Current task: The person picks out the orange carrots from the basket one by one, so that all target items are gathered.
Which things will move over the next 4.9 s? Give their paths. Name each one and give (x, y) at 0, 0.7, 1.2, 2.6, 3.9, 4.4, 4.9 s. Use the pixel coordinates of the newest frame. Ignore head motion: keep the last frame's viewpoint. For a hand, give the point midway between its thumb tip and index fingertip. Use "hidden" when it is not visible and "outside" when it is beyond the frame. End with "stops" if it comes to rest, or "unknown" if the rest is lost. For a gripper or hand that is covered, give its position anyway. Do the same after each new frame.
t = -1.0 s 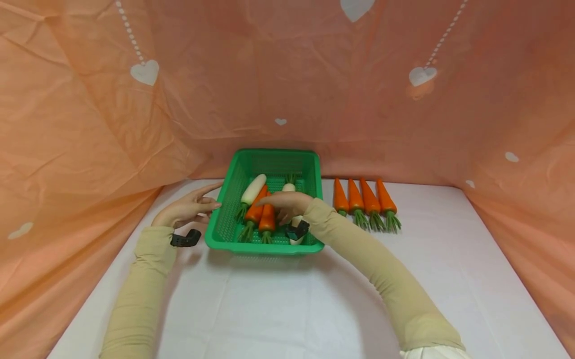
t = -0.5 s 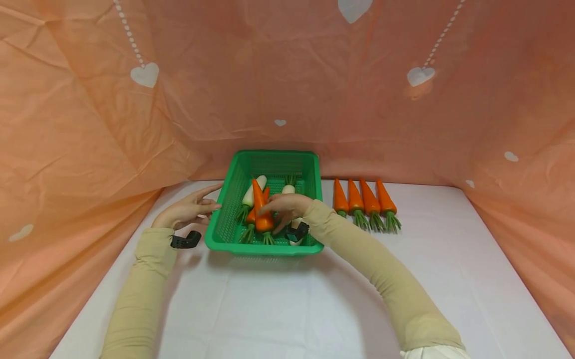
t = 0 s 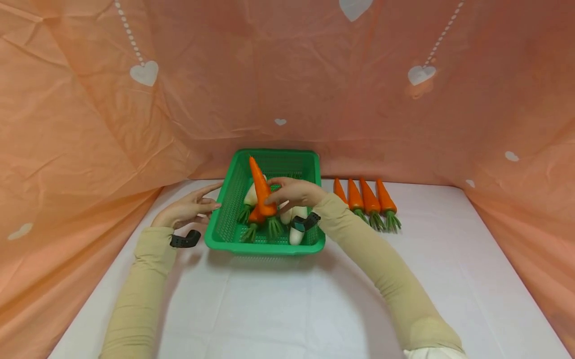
orange carrot with green leaves: (262, 193) (312, 179) (376, 180) (404, 199) (400, 201) stops
right hand: (260, 196) (313, 178) (378, 180) (405, 200) (405, 205) (411, 179) (359, 160)

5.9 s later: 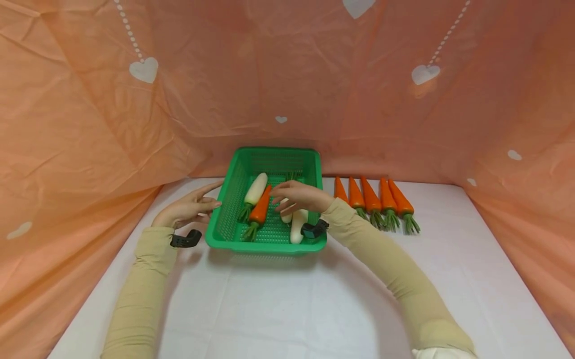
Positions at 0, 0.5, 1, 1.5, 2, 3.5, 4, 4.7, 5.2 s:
orange carrot with green leaves: (261, 208) (261, 208) (257, 209) (253, 209) (249, 206) (393, 153) (421, 179) (417, 199) (414, 197)
right hand: (267, 193) (261, 198) (253, 199) (247, 206) (243, 209) (390, 152) (421, 179) (417, 199) (414, 199)

